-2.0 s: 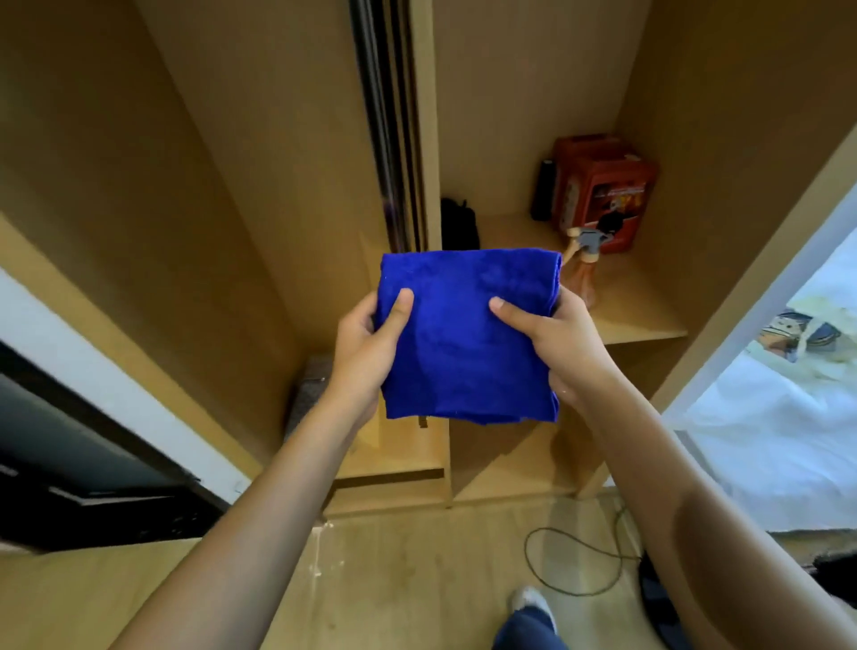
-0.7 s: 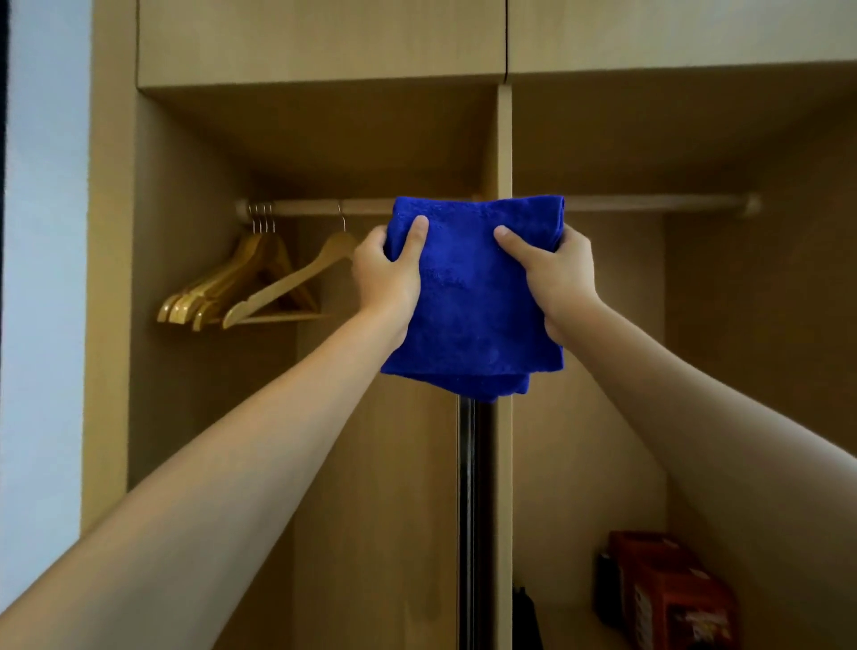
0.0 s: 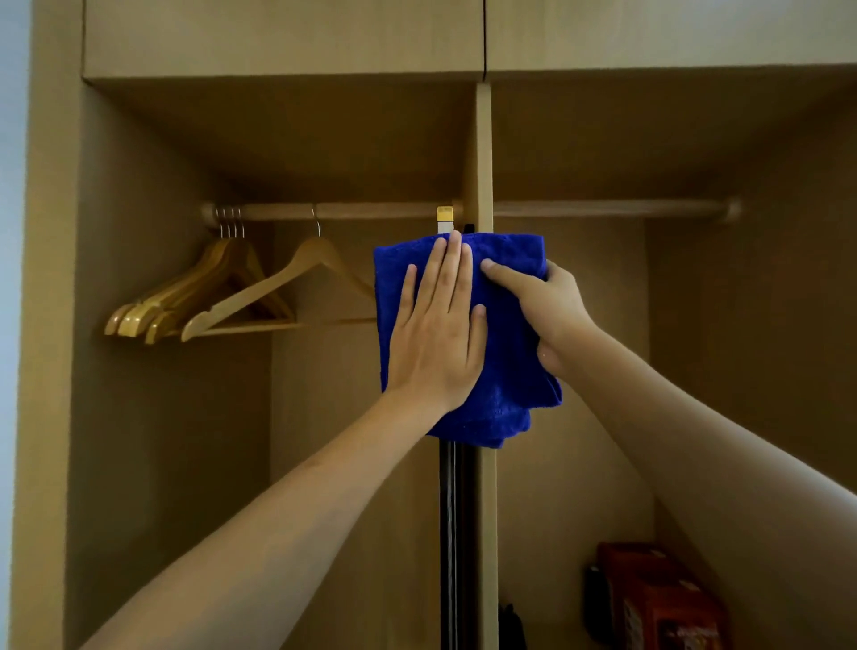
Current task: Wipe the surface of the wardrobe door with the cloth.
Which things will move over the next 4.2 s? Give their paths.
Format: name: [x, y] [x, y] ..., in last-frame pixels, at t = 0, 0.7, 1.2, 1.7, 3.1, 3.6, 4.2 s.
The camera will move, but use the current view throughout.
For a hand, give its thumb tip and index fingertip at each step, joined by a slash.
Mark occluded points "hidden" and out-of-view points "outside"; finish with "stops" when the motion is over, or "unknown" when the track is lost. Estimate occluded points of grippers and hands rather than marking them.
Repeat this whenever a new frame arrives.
blue cloth: [471, 335] [467, 493] [467, 499] outside outside outside outside
left hand: [476, 300]/[461, 246] [465, 460]/[438, 405] [461, 466]/[439, 412] outside/[446, 592] outside outside outside
right hand: [486, 262]/[497, 260] [482, 395]/[477, 353] [485, 444]/[490, 391] [483, 620]/[488, 557] outside outside outside

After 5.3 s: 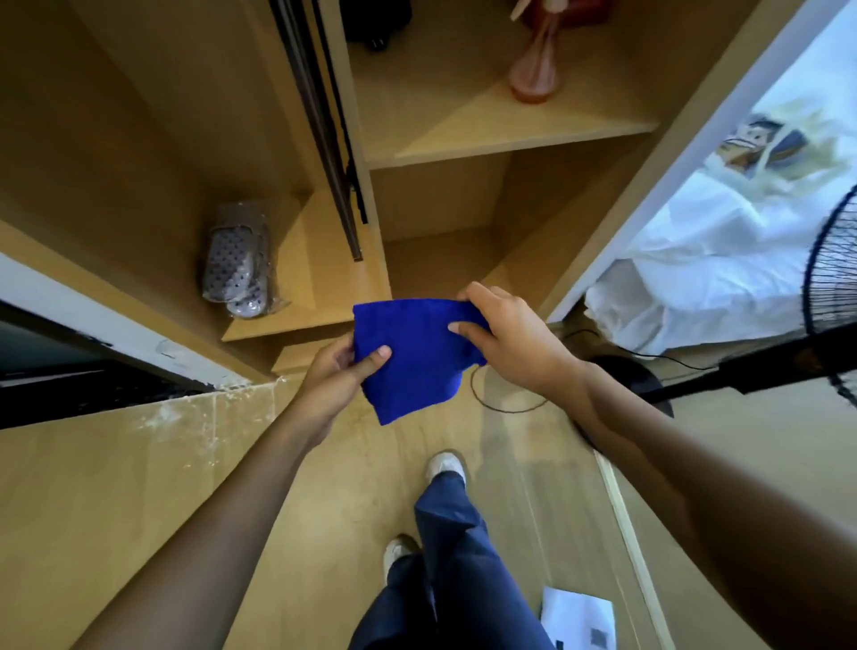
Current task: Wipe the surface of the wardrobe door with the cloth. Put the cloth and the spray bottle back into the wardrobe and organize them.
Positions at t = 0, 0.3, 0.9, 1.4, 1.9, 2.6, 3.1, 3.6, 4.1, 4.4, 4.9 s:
blue cloth: [415, 352] [466, 313] [529, 171] [487, 124] [460, 108] [440, 96] stops
left hand: [390, 347]/[389, 327] [444, 283]/[449, 270] [548, 80]/[564, 67] [458, 28]/[470, 29] [421, 59]/[415, 46] [402, 58]/[390, 53] [403, 70]/[376, 49] [476, 62]/[462, 45] [520, 71]/[508, 50] [526, 77]/[506, 51] [576, 60]/[536, 28]
right hand: [451, 317]/[450, 311] [516, 278]/[521, 275] [575, 142]/[547, 153] [520, 118]/[497, 138] [492, 83]/[486, 89] [470, 62]/[471, 71] [475, 62]/[479, 63] [527, 69]/[521, 69] [538, 39]/[552, 22] [534, 36]/[539, 16] [539, 8]/[540, 0]

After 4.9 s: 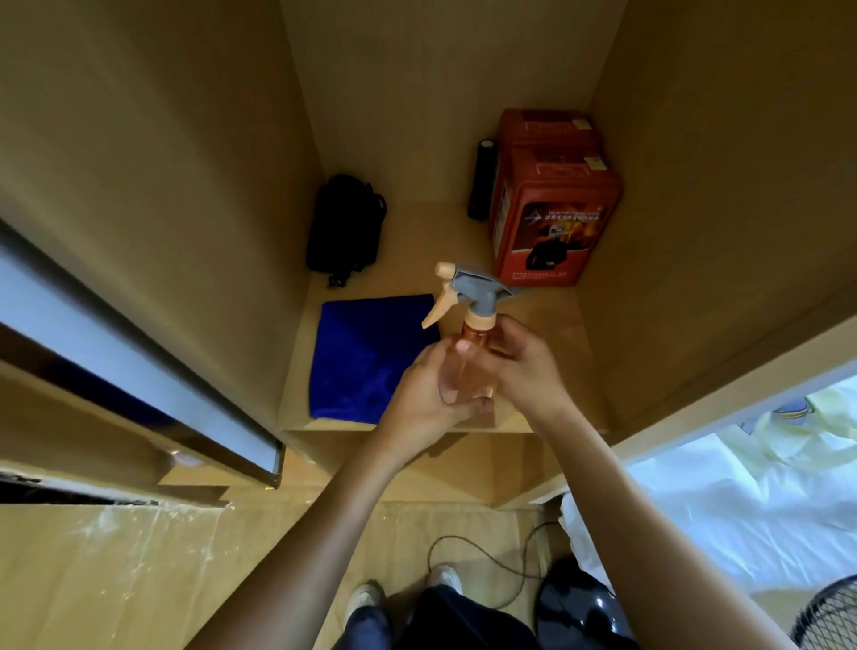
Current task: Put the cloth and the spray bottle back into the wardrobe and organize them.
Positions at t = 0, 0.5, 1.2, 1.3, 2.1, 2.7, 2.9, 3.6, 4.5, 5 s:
orange spray bottle: [471, 342] [381, 438] [182, 635] outside [74, 510] [228, 427] [258, 414] [284, 386] stops
left hand: [495, 399]/[469, 339] [397, 514]/[385, 442] outside/[179, 642] outside [76, 570]/[92, 508] [238, 460]/[234, 429] [269, 442]/[265, 413] [294, 406]/[289, 383] [278, 411]/[267, 379] [178, 462]/[176, 431]
right hand: [459, 343]/[465, 329] [362, 444]/[374, 425] outside/[185, 624] outside/[162, 640] [41, 517]/[70, 500] [221, 431]/[227, 422] [250, 419]/[253, 410] [277, 388]/[280, 381] [268, 399]/[294, 377] [175, 452]/[215, 430]

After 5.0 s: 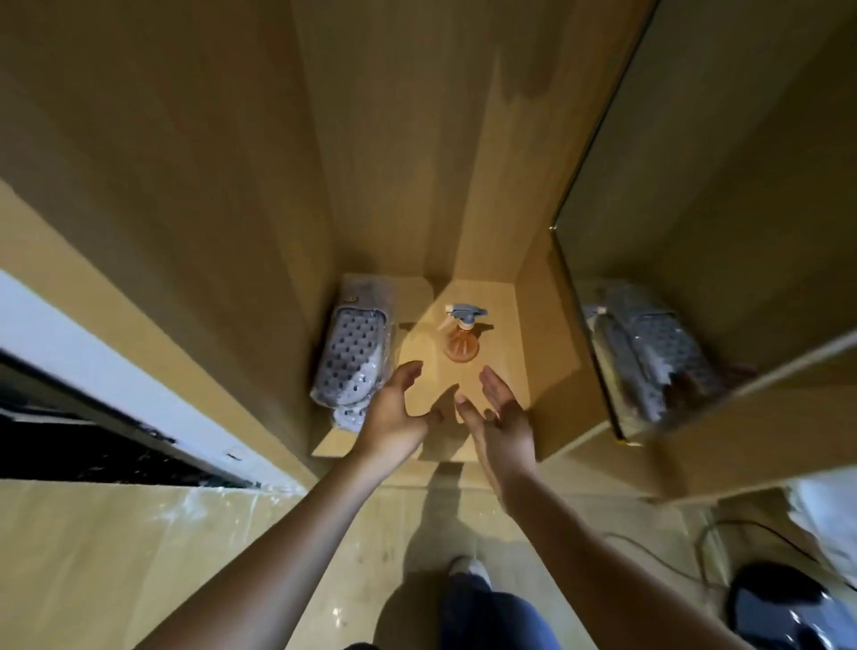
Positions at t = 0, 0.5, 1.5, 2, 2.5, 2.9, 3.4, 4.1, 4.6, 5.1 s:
blue cloth: outside outside outside [856, 239] [792, 267] outside outside outside outside outside
left hand: [445, 409]/[423, 368] [690, 601]/[634, 487] outside [829, 180]/[772, 152] [764, 177]/[704, 156] [814, 154]/[808, 126] outside outside/[827, 239] outside/[792, 208] outside
right hand: [455, 390]/[480, 367] [849, 618]/[849, 502] outside outside outside/[826, 188] outside outside outside outside outside

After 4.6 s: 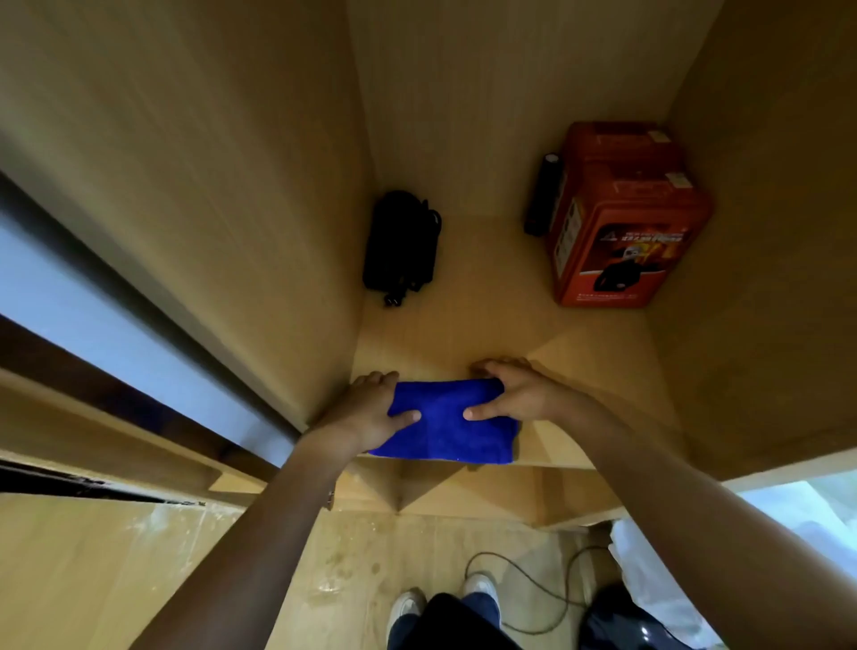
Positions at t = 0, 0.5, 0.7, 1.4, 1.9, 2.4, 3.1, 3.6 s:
blue cloth: [445, 421] [456, 423] [447, 447] outside [157, 604] [221, 489] [318, 439] [317, 433]
left hand: [420, 405]/[397, 364] [428, 423]/[411, 402] [409, 443]/[397, 425] outside/[151, 639] [114, 599]/[126, 580] [193, 490]/[198, 480] [296, 439]/[299, 429] [313, 436]/[318, 415]
right hand: [459, 411]/[469, 367] [488, 415]/[489, 393] [477, 421]/[482, 403] [232, 649]/[267, 592] [196, 586]/[221, 551] [250, 484]/[268, 466] [336, 438]/[355, 426] [328, 431]/[344, 416]

